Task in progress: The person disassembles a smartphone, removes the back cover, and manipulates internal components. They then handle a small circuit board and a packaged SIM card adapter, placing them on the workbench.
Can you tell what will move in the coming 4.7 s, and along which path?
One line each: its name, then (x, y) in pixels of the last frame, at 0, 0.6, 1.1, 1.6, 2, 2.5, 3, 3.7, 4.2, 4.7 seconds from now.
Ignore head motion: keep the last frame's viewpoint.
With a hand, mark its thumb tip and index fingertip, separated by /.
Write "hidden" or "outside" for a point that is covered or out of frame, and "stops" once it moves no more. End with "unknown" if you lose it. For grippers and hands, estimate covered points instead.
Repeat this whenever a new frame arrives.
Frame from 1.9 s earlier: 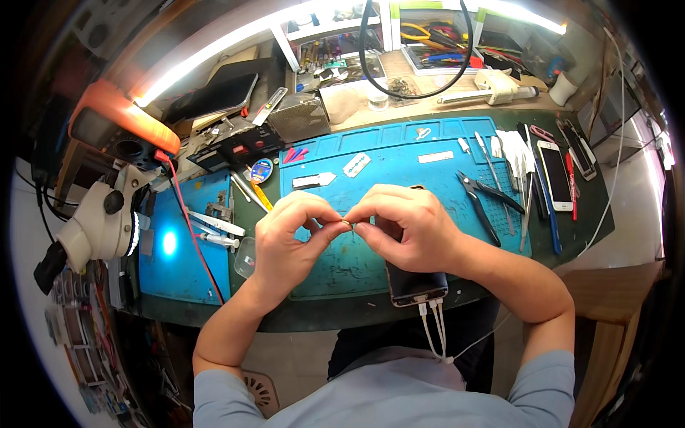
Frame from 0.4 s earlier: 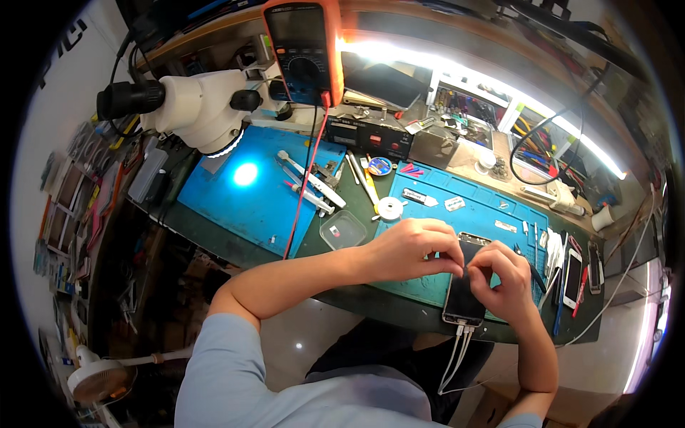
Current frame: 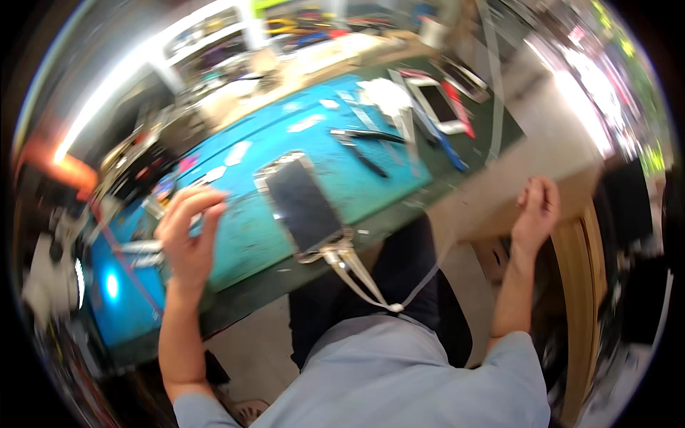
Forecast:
left hand: (220, 203)/(219, 200) (189, 207)/(191, 195) (169, 190)/(173, 176) (193, 184)/(188, 155) (195, 176)/(189, 147) (217, 185)/(216, 154) (242, 203)/(227, 171) (240, 206)/(222, 169) (230, 198)/(209, 162) (247, 207)/(231, 178)
right hand: (535, 180)/(530, 179) (410, 188)/(411, 192) (389, 205)/(390, 205) (529, 205)/(527, 191) (338, 72)/(321, 61) (348, 157)/(342, 125) (325, 146)/(316, 144) (322, 140)/(311, 140) (329, 111)/(331, 103) (340, 202)/(333, 168)

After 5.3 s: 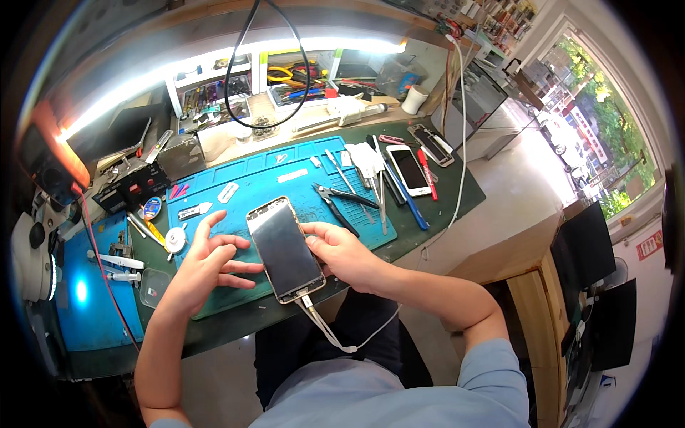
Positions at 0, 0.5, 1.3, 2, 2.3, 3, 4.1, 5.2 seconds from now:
opened smartphone with black screen and gold frame: (285, 249) (394, 197) (424, 153) (425, 148) (425, 148) (425, 148) (425, 148) hidden
white iPhone with gold back: (409, 169) (409, 169) (409, 169) (407, 166) (405, 166) (405, 206) (381, 265) (425, 349)
white multi-head charging cable: (349, 348) (406, 317) (444, 263) (454, 257) stops
left hand: (233, 245)/(224, 216) (234, 237)/(226, 211) (234, 239)/(227, 211) (234, 240)/(225, 211) (232, 241)/(221, 210) (228, 236)/(221, 205) (194, 221)/(212, 229) (423, 347)/(420, 344)
right hand: (307, 237)/(292, 233) (419, 195)/(406, 186) (437, 152)/(429, 149) (406, 185)/(427, 181) (404, 187)/(427, 175) (416, 229)/(421, 217) (390, 286)/(395, 276) (472, 360)/(465, 355)

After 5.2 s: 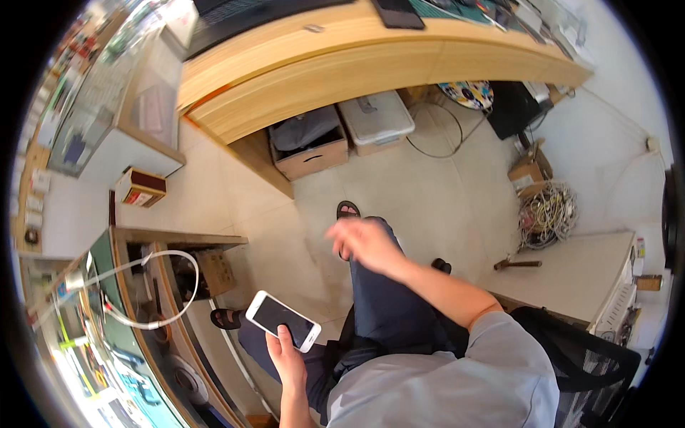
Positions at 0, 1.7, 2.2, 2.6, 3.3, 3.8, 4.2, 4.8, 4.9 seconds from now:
white iPhone with gold back: (283, 321) (422, 162) (417, 135) (406, 160) (371, 139) (380, 137) hidden hidden hidden
left hand: (277, 327)/(282, 316) (336, 148)/(343, 152) (339, 145)/(343, 148) (339, 139)/(347, 139) (333, 116)/(341, 116) (333, 118)/(342, 118) (337, 129)/(342, 130) (333, 212)/(344, 216) (338, 213)/(352, 217)
right hand: (340, 230)/(329, 236) (427, 161)/(419, 152) (429, 138)/(422, 131) (412, 160)/(404, 155) (372, 138)/(375, 144) (386, 130)/(387, 134) (400, 164)/(399, 167) (362, 177)/(366, 174) (356, 178)/(361, 167)

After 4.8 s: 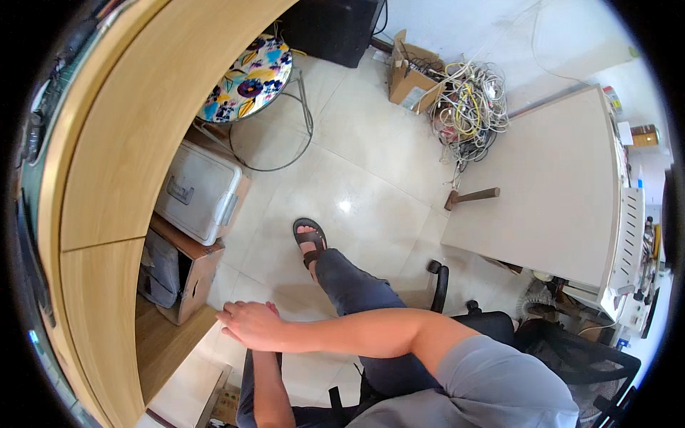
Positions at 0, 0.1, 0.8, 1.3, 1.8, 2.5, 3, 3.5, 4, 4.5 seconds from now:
left hand: (252, 312)/(264, 304) (252, 324)/(267, 311) (293, 426)/(267, 426) outside (339, 420)/(337, 418) (412, 404)/(412, 399) (397, 412)/(394, 406) outside outside outside
right hand: (225, 333)/(226, 321) (219, 357)/(212, 340) (309, 356)/(298, 339) (345, 340)/(341, 317) (381, 318)/(391, 313) (343, 334)/(343, 332) (296, 350)/(297, 340) outside outside outside

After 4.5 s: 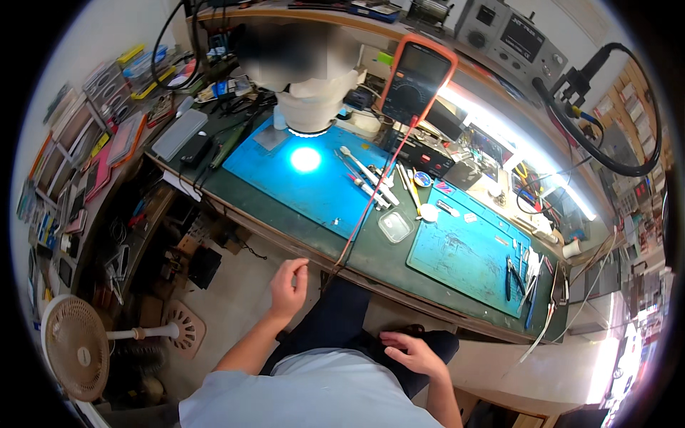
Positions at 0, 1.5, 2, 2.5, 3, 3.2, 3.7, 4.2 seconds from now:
small phone circuit board: hidden (446, 193) (424, 210) (425, 215) (424, 213) (426, 213) (427, 209) (422, 207)
left hand: (305, 266)/(306, 261) (431, 199)/(433, 195) (415, 190)/(417, 191) (418, 198)/(420, 196) (416, 193)/(419, 192) (417, 192)/(420, 190) (416, 202)/(420, 191) (421, 219)/(418, 186)
right hand: (389, 351)/(387, 335) (445, 205)/(442, 202) (440, 218)/(433, 216) (439, 218)/(431, 218) (441, 216)/(432, 212) (439, 217)/(433, 214) (443, 215)/(439, 211) (439, 219)/(434, 214)

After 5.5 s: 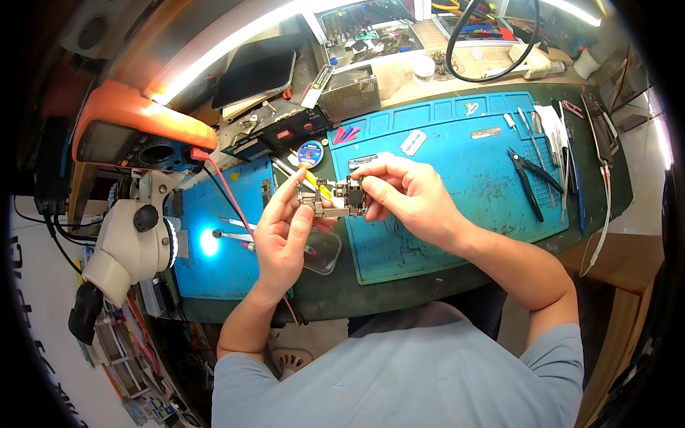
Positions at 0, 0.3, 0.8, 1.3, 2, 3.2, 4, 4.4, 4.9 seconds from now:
left hand: (306, 208)/(299, 170) (295, 203)/(300, 171) (294, 208)/(300, 175) (295, 206)/(301, 175) (320, 209)/(319, 189) (300, 201)/(300, 179) (307, 205)/(308, 184) stops

